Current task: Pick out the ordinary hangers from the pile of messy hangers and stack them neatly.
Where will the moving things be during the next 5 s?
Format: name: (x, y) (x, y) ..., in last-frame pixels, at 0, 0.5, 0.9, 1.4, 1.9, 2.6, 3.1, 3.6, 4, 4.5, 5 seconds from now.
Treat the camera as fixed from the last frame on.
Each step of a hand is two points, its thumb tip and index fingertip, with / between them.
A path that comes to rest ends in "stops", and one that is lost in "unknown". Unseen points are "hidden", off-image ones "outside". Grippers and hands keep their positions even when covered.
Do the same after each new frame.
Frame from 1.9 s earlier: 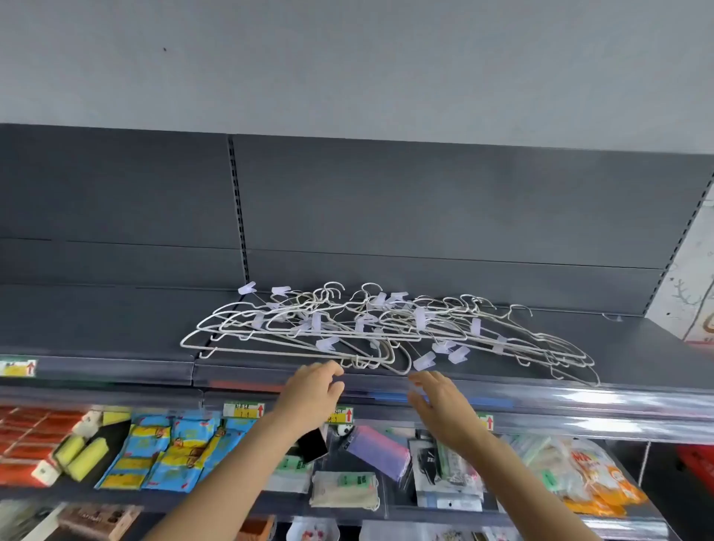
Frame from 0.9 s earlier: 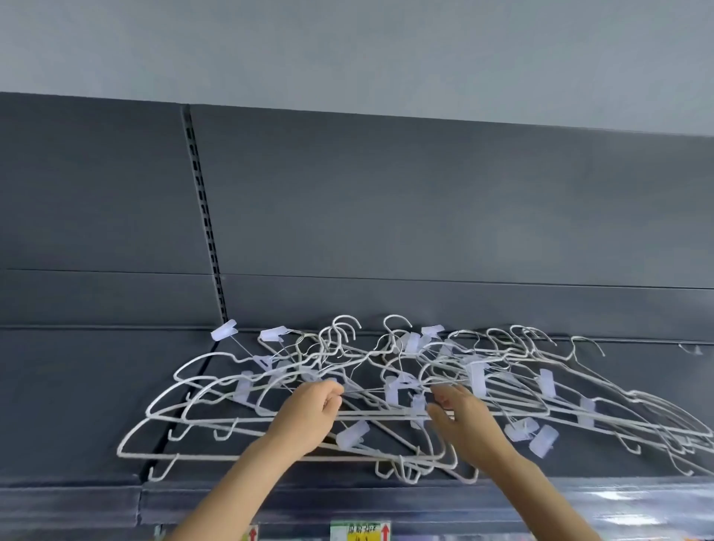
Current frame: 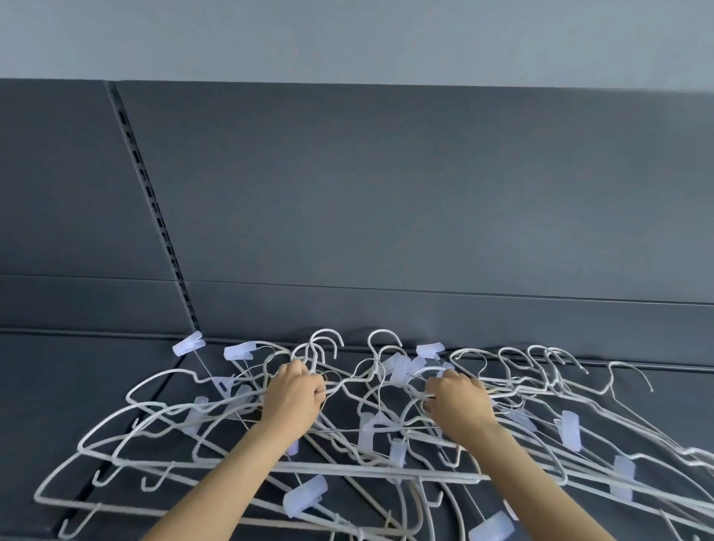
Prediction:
white wire hanger: (374, 407) (370, 357) (311, 376) (297, 407) (306, 389) (321, 376) (322, 381) (316, 370) (286, 358) (255, 348) (179, 358)
white wire hanger: (299, 418) (299, 418) (299, 418) (288, 412) (292, 397) (304, 376) (305, 384) (300, 371) (271, 359) (236, 350) (163, 363)
metal clip hanger: hidden hidden hidden (385, 403) (411, 385) (436, 354) (472, 344) (458, 385) (471, 390) hidden hidden
left hand: (320, 384)/(324, 387) (314, 334)/(321, 338) (258, 350)/(259, 357) (258, 387)/(241, 391) (259, 350)/(259, 359) (272, 333)/(277, 339) (272, 346)/(280, 346) (259, 329)/(266, 334) (232, 317)/(241, 321) (185, 321)/(195, 316) (80, 324)/(89, 312)
right hand: (435, 392)/(429, 387) (453, 344)/(442, 343) (398, 365)/(401, 375) (379, 380)/(384, 383) (409, 348)/(406, 357) (437, 315)/(431, 326) (472, 299)/(464, 303) (443, 340)/(448, 345) (396, 407)/(391, 375) (364, 366)/(367, 329) (270, 347)/(262, 338)

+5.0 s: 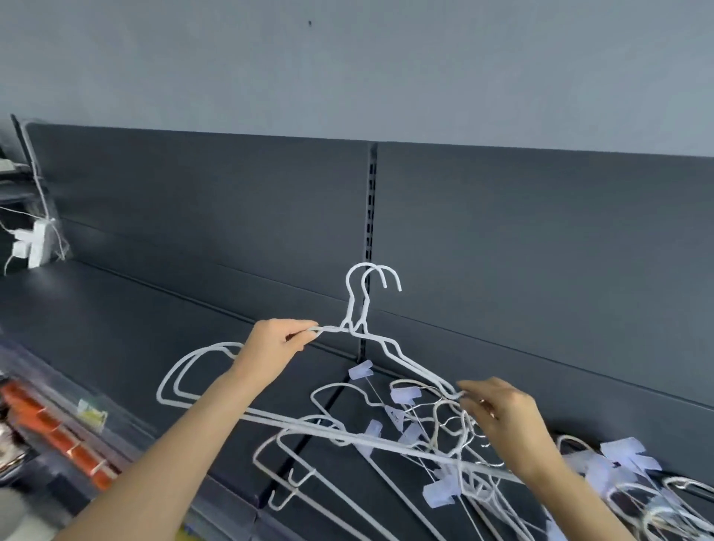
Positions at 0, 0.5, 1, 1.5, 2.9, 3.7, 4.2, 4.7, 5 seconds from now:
white wire hanger: (351, 377) (106, 317) (64, 297) (202, 337) stops
white wire hanger: (338, 377) (94, 317) (59, 294) (201, 335) stops
white wire hanger: hidden hidden hidden hidden (429, 490) (429, 490) (435, 482) (455, 439) (454, 428)
left hand: (313, 331)/(317, 321) (143, 331)/(136, 341) (127, 339)/(115, 345) (185, 330)/(189, 321) (400, 412)/(412, 393) (391, 415)/(393, 401) (384, 430)/(385, 410) (395, 403)/(398, 389) (395, 394)/(391, 380)
right hand: (463, 401)/(454, 388) (258, 343)/(258, 340) (245, 343)/(253, 333) (257, 357)/(273, 342) (457, 492)/(475, 463) (506, 506)/(497, 474) (512, 501)/(508, 507) (535, 454)/(521, 458) (515, 435)/(518, 453)

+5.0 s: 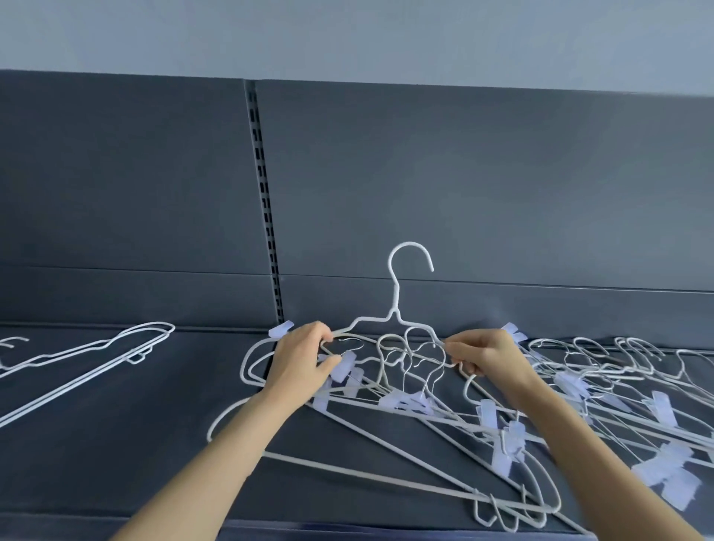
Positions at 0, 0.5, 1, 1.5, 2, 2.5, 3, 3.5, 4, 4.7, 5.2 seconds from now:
white wire hanger: (390, 363) (359, 345) (162, 378) outside (101, 367) stops
beige wire hanger: (377, 429) (377, 429) (377, 429) (377, 429) (377, 429) (377, 429) (377, 429) (377, 429) (376, 429) (373, 431) (393, 409)
left hand: (336, 350)/(328, 339) (290, 324)/(298, 334) (75, 400)/(67, 418) outside outside (138, 382)/(141, 364) (312, 371)/(315, 354) (368, 385)/(375, 372) (347, 367)/(352, 378) (337, 370)/(345, 377) (323, 368)/(330, 375)
right hand: (446, 349)/(451, 362) (460, 342)/(456, 348) (321, 354)/(315, 326) (180, 367)/(180, 339) (153, 372)/(156, 345) (223, 371)/(228, 344) (391, 378)/(395, 365) (442, 395)/(446, 388) (454, 378)/(450, 384) (426, 398)/(434, 396) (453, 381)/(454, 387)

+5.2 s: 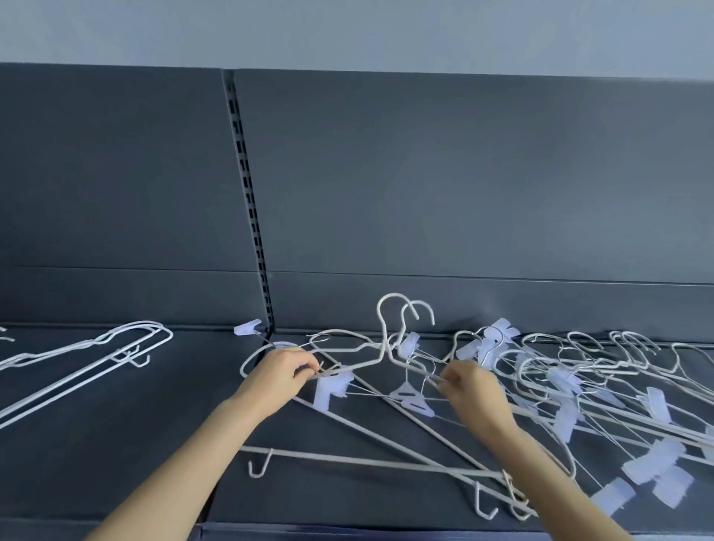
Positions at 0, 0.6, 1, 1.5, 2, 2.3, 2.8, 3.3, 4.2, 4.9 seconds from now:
beige wire hanger: (382, 407) (436, 387) (438, 405) (431, 409) (342, 426) (330, 429) (326, 421) (290, 405) outside outside
left hand: (310, 367)/(317, 374) (346, 334)/(352, 331) (353, 358)/(361, 363) (358, 359)/(337, 369) (276, 379)/(277, 391) (266, 380)/(273, 390) (258, 376)/(269, 378) (209, 383)/(221, 389) outside outside
right hand: (442, 378)/(443, 385) (497, 379)/(495, 382) (500, 393)/(499, 399) (493, 395)/(491, 400) (449, 414)/(460, 421) (439, 395)/(439, 386) (445, 372)/(441, 377) (409, 358)/(428, 376) (16, 382)/(13, 364) outside

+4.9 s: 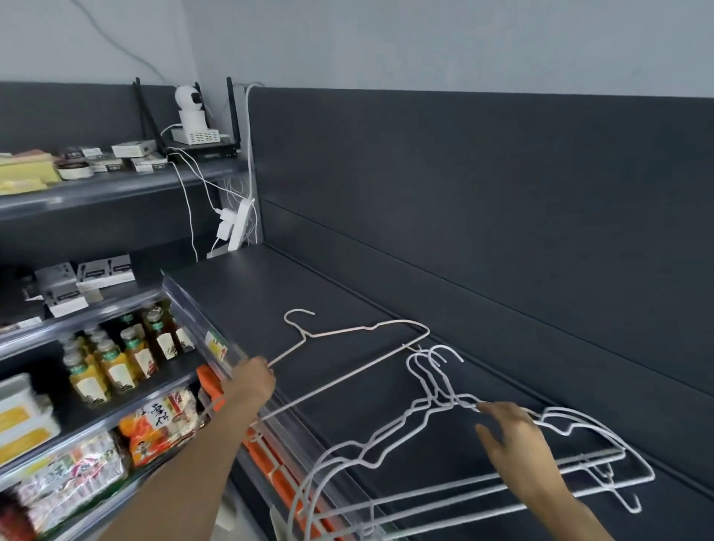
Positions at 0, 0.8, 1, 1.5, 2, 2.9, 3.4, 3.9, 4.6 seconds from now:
beige wire hanger: (316, 359) (357, 313) stops
left hand: (264, 369)/(263, 371) (583, 494)/(576, 470) outside unknown
right hand: (477, 427)/(476, 405) outside outside unknown

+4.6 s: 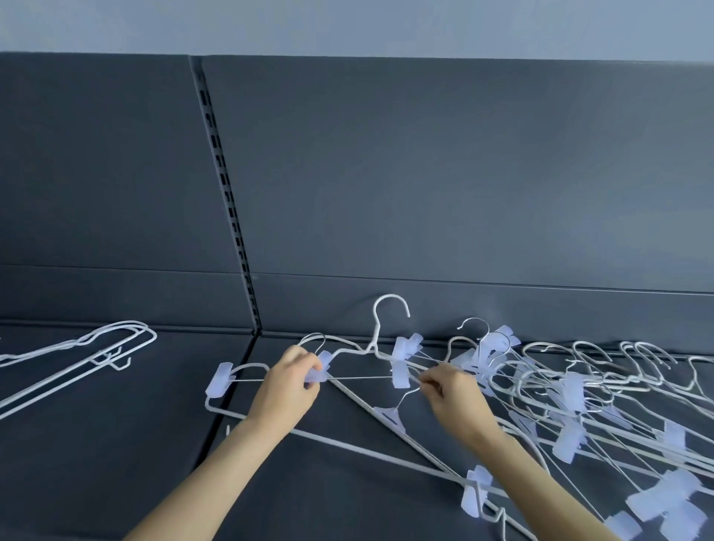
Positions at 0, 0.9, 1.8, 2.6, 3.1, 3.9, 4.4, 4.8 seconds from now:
white wire hanger: (368, 399) (377, 374) (375, 373) (342, 403) (252, 403) outside outside outside
metal clip hanger: (315, 373) (328, 374) (346, 383) (352, 387) stops
left hand: (308, 379)/(317, 372) (327, 372)/(326, 365) (360, 383)/(356, 351) (291, 360)/(298, 359) (186, 375)/(187, 370) outside outside (144, 391)/(161, 377)
right hand: (426, 380)/(424, 388) (432, 357)/(431, 363) (436, 356)/(431, 362) (426, 394)/(430, 413) (365, 391)/(351, 383) (122, 384)/(137, 352) (121, 389)/(143, 356) (230, 408)/(252, 372)

